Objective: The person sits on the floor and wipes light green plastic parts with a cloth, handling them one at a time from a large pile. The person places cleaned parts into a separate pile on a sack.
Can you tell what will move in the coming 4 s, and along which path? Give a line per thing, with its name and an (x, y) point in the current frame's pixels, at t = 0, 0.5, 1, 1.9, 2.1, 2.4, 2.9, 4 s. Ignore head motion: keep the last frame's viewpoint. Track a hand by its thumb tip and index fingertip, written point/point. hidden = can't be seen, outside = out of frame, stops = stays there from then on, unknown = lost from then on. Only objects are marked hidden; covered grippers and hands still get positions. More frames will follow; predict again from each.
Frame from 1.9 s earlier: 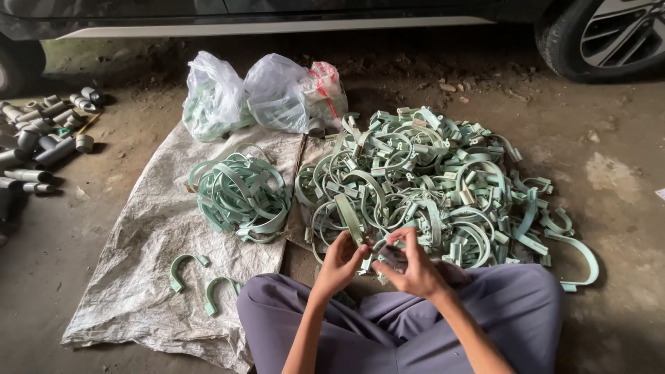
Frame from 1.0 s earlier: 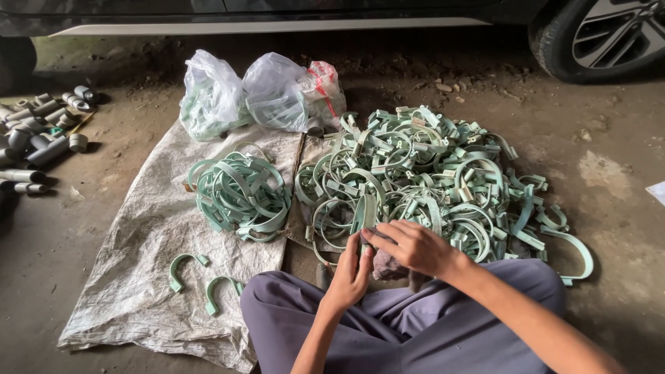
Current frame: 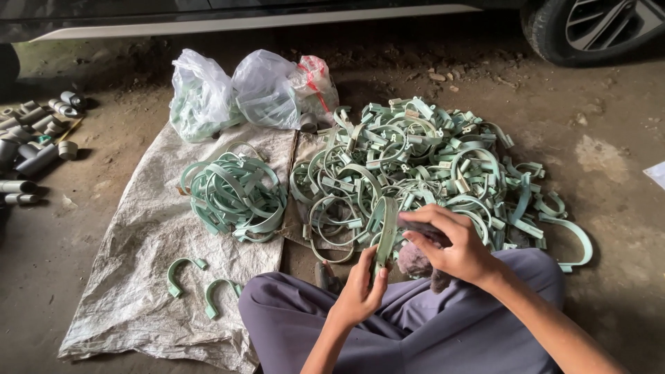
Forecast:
light green curved plastic clamp: (387, 233) (375, 229) (375, 228) (385, 237) (391, 236) (384, 235) (381, 234) (390, 246)
mauve wiping cloth: (420, 253) (402, 271) (404, 270) (407, 261) (428, 256) (415, 262) (401, 271) (432, 264)
left hand: (387, 268)/(389, 252) (375, 269)/(375, 247) (371, 262)/(375, 261) (373, 264)/(377, 264) (375, 264)/(383, 267) (373, 266)/(380, 263) (374, 266)/(370, 278) (381, 272)/(382, 281)
right hand: (406, 237)/(402, 217) (383, 265)/(372, 260) (384, 231)/(385, 223) (404, 250)/(397, 244) (438, 226)/(435, 208) (396, 259)/(394, 240) (383, 253)/(377, 250) (400, 256)/(398, 242)

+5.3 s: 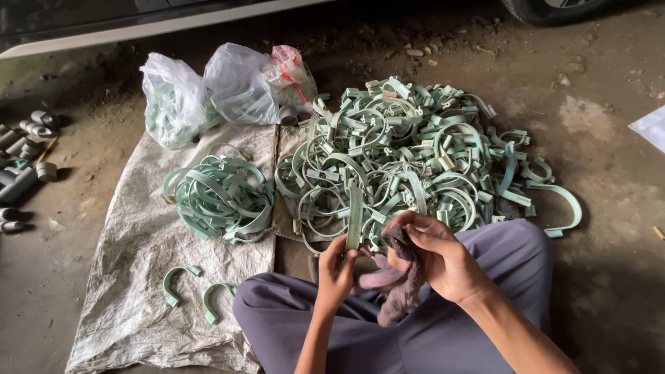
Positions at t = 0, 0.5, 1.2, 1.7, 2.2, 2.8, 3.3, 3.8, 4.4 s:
light green curved plastic clamp: (354, 218) (356, 215) (375, 220) (377, 220) (372, 229) stops
mauve wiping cloth: (398, 274) (386, 279) (391, 262) (388, 272) (396, 266) (394, 263) (400, 261) (395, 255) (406, 259)
left hand: (357, 249)/(364, 243) (351, 249)/(358, 253) (349, 257)/(362, 260) (366, 265)/(370, 242) (361, 257)/(369, 255) (356, 257)/(363, 259) (346, 256)/(355, 262) (349, 260)/(354, 268) (350, 261)/(355, 272)
right hand: (408, 234)/(394, 232) (371, 244)/(366, 232) (400, 230)/(390, 214) (382, 243)/(382, 233) (379, 222)/(381, 221) (383, 229)/(385, 230) (408, 215)/(414, 201) (395, 214)/(401, 210) (393, 210)/(391, 213)

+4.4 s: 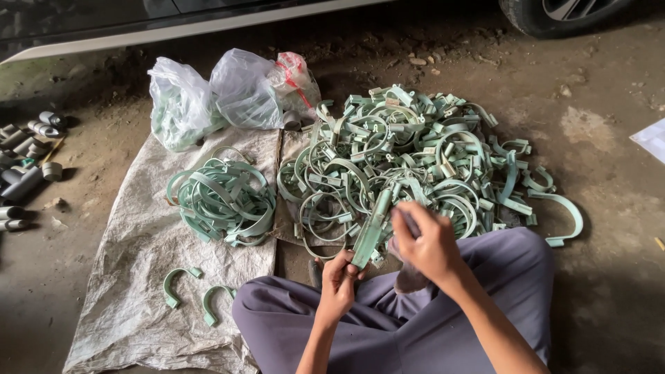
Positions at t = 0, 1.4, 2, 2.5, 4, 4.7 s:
light green curved plastic clamp: (370, 231) (348, 250) (331, 253) (335, 255) (392, 236) (362, 212)
mauve wiping cloth: (407, 262) (413, 256) (413, 266) (404, 251) (414, 212) (393, 254)
left hand: (352, 263)/(356, 275) (353, 259)/(364, 257) (345, 263)/(352, 257) (351, 267)/(359, 259) (378, 273)/(383, 256) (362, 256)/(364, 254)
right hand: (395, 214)/(393, 216) (395, 215)/(392, 201) (384, 245)/(385, 239) (378, 228)/(369, 225) (394, 197)/(399, 193) (378, 238)/(385, 227)

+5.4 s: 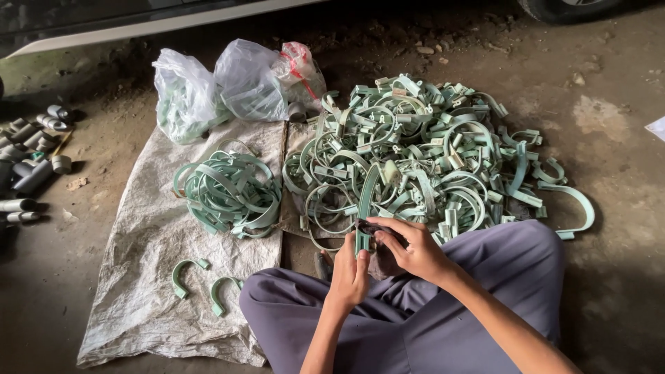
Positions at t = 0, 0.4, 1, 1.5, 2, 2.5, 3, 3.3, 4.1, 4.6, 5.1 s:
light green curved plastic clamp: (366, 204) (368, 204) (372, 204) (376, 204) (385, 206) (390, 206) (394, 213) (380, 228) (399, 240) (368, 245) (364, 240)
mauve wiping cloth: (384, 255) (387, 266) (381, 262) (386, 272) (397, 236) (410, 215) (426, 203) (404, 249) (427, 227) (425, 265) (411, 248)
left hand: (363, 251)/(366, 235) (360, 253)/(356, 239) (358, 257)/(366, 244) (358, 262)/(369, 239) (364, 257)/(372, 249) (372, 256)/(381, 249) (377, 256)/(385, 261) (385, 270)/(352, 227) (393, 274)/(402, 275) (379, 259)/(385, 265) (354, 247)/(356, 240)
right hand: (378, 233)/(366, 222) (365, 237)/(355, 231) (367, 235)/(370, 234) (372, 247)/(373, 247) (382, 222)/(380, 228) (392, 208)/(391, 210) (414, 189)/(417, 190) (399, 205)/(402, 206) (423, 187)/(419, 186) (405, 223)/(403, 221) (415, 205)/(416, 188)

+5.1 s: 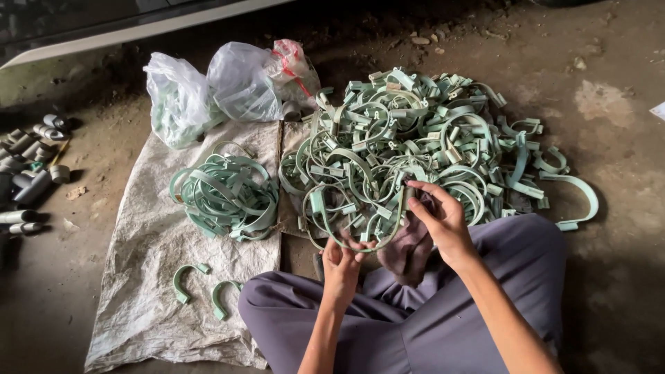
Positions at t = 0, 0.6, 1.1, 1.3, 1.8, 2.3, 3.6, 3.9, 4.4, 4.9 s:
light green curved plastic clamp: (359, 241) (359, 244) (360, 229) (358, 227) (361, 238) (371, 240) (367, 215) (362, 211) (360, 212) (367, 214)
mauve wiping cloth: (407, 247) (401, 248) (406, 245) (413, 235) (391, 264) (401, 263) (398, 256) (392, 260) (389, 272) (385, 278)
left hand: (348, 248)/(351, 241) (391, 254)/(390, 234) (367, 251)/(367, 253) (363, 251)/(366, 253) (364, 261)/(375, 273) (366, 260)/(366, 278) (366, 249)/(373, 237) (360, 249)/(367, 241) stops
right hand: (410, 203)/(410, 185) (385, 214)/(389, 202) (406, 215)/(409, 195) (395, 222)/(392, 211) (365, 229)/(360, 216) (373, 241)/(376, 238) (371, 226)/(366, 223) (365, 235)/(365, 232) (367, 241)/(353, 238) (362, 246)/(357, 245)

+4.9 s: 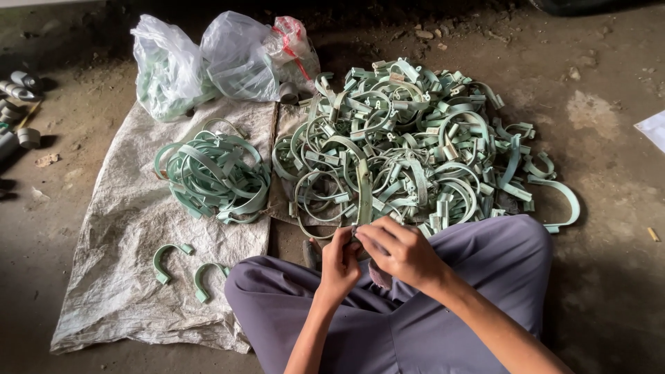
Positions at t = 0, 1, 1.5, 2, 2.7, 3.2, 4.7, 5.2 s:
light green curved plastic clamp: (365, 203) (363, 204) (371, 215) (332, 238) (333, 238) (335, 238) (364, 217) (359, 218)
mauve wiping cloth: (381, 268) (381, 258) (387, 253) (396, 250) (400, 253) (412, 243) (410, 242) (399, 250)
left hand: (354, 241)/(361, 235) (351, 243)/(360, 235) (371, 254)/(367, 232) (359, 242)/(362, 232) (359, 247)/(363, 238) (359, 245)/(365, 237) (356, 238)/(357, 251) (352, 238)/(358, 248)
right hand: (359, 234)/(355, 233) (361, 241)/(357, 240) (380, 220)/(379, 219) (393, 211)/(397, 200) (388, 211)/(383, 206) (394, 200)/(391, 193) (389, 210)/(372, 207) (384, 206)/(373, 204)

